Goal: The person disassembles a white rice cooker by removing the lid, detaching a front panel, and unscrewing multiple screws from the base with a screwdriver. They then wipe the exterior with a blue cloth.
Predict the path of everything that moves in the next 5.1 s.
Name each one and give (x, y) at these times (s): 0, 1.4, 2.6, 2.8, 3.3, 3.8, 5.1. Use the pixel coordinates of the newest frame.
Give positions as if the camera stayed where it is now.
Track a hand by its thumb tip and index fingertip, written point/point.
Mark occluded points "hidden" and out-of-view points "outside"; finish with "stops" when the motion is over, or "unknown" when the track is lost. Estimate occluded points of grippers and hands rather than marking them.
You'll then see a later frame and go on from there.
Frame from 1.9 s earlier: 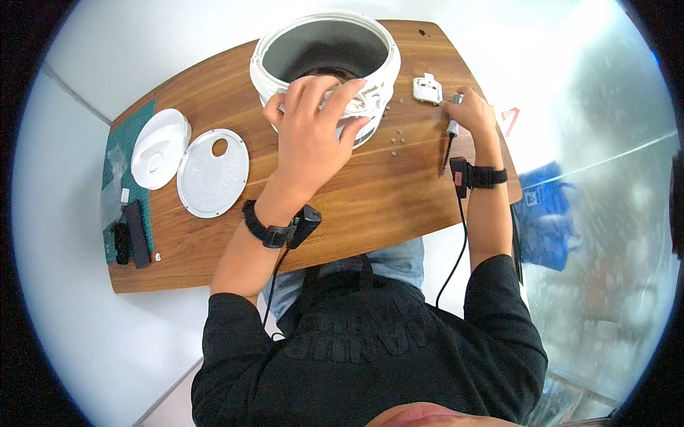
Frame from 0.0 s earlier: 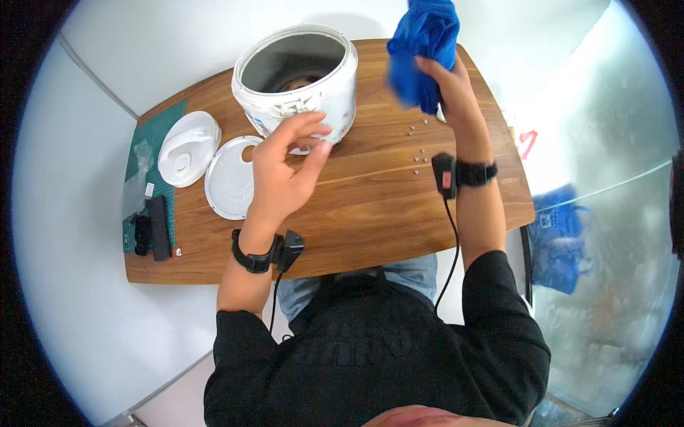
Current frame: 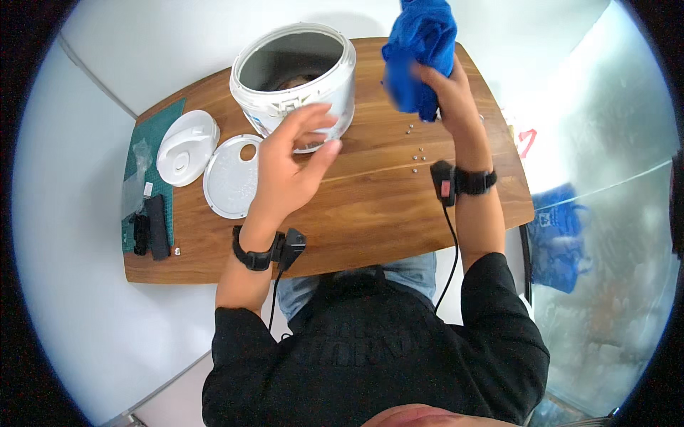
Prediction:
blue cloth: (418, 56) (350, 92) (370, 82) (352, 92) (342, 96) (344, 98) (341, 102)
left hand: (339, 144)/(329, 107) (318, 118)/(309, 64) (317, 110)/(316, 86) (312, 111)/(315, 87) (308, 112)/(315, 82) (314, 117)/(315, 81) (308, 110)/(311, 87)
right hand: (409, 66)/(418, 47) (357, 97)/(343, 68) (378, 89)/(355, 70) (360, 103)/(337, 86) (361, 111)/(329, 94) (351, 109)/(333, 92) (354, 115)/(327, 102)

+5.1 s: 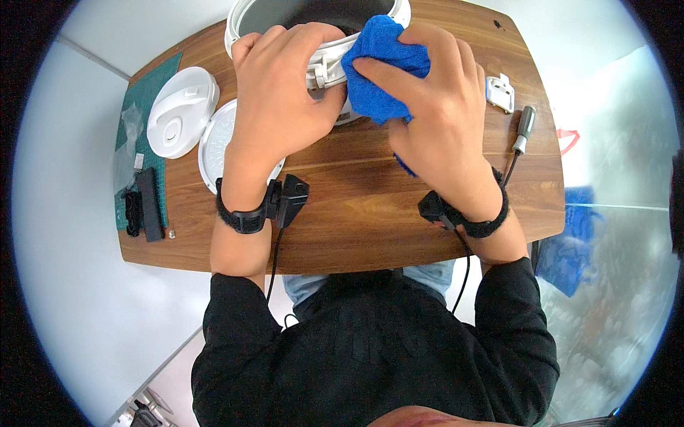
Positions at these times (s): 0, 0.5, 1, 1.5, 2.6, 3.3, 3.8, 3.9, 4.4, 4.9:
white rice cooker body: (318, 49) (319, 51) (316, 53) (314, 56) (313, 57) (314, 58) (316, 58) (318, 56) (311, 59) (310, 63)
blue cloth: (385, 70) (398, 63) (413, 63) (423, 58) (418, 58) (422, 59) (432, 54) (441, 52) (407, 66) (419, 61)
left hand: (334, 75)/(342, 43) (331, 74)/(341, 44) (330, 76)/(336, 42) (332, 79)/(330, 48) (338, 81)/(337, 45) (350, 84)/(341, 45) (338, 80)/(326, 58) (331, 79)/(325, 57) (354, 80)/(342, 51) (350, 76)/(333, 50)
right hand: (401, 90)/(365, 68) (416, 93)/(379, 58) (421, 84)/(392, 55) (431, 80)/(404, 43) (431, 79)/(400, 35) (428, 72)/(404, 33) (440, 62)/(405, 33) (444, 56)/(413, 28) (426, 81)/(385, 49) (436, 69)/(399, 36)

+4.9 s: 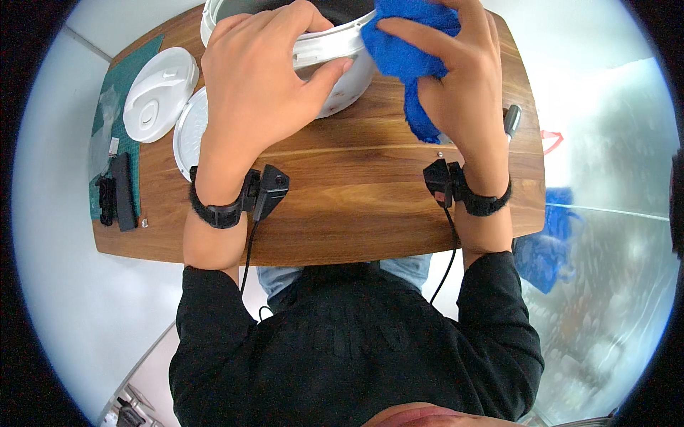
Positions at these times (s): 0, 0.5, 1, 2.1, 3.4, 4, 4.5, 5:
blue cloth: (411, 49) (413, 49) (386, 53) (389, 48) (414, 41) (467, 49) (357, 55) (384, 50)
left hand: (338, 59)/(323, 31) (335, 59)/(317, 33) (311, 64)/(329, 27) (322, 62)/(334, 25) (331, 59)/(318, 35) (331, 57)/(320, 34) (317, 57)/(306, 29) (328, 58)/(314, 31)
right hand: (428, 58)/(394, 22) (422, 56)/(393, 22) (403, 76)/(369, 41) (398, 72)/(365, 49) (430, 68)/(400, 35) (470, 30)/outside (391, 69)/(357, 35) (404, 57)/(376, 30)

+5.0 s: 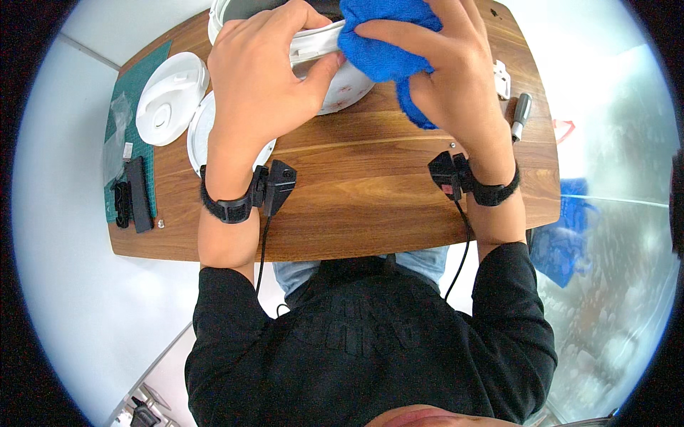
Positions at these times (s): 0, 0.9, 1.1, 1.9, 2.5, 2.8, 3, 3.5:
blue cloth: (389, 43) (426, 39) (434, 49) (383, 46) (416, 42) (391, 50) (415, 42) (400, 50)
left hand: (335, 54)/(319, 28) (335, 54)/(319, 28) (334, 54)/(319, 29) (326, 53)/(311, 29) (310, 59)/(297, 34) (309, 63)/(300, 32) (324, 59)/(312, 28) (318, 57)/(298, 36)
right hand: (409, 49)/(379, 24) (428, 49)/(411, 9) (419, 51)/outside (389, 52)/(376, 29) (417, 51)/(403, 19) (391, 69)/(379, 32) (409, 52)/(402, 22) (406, 70)/(394, 41)

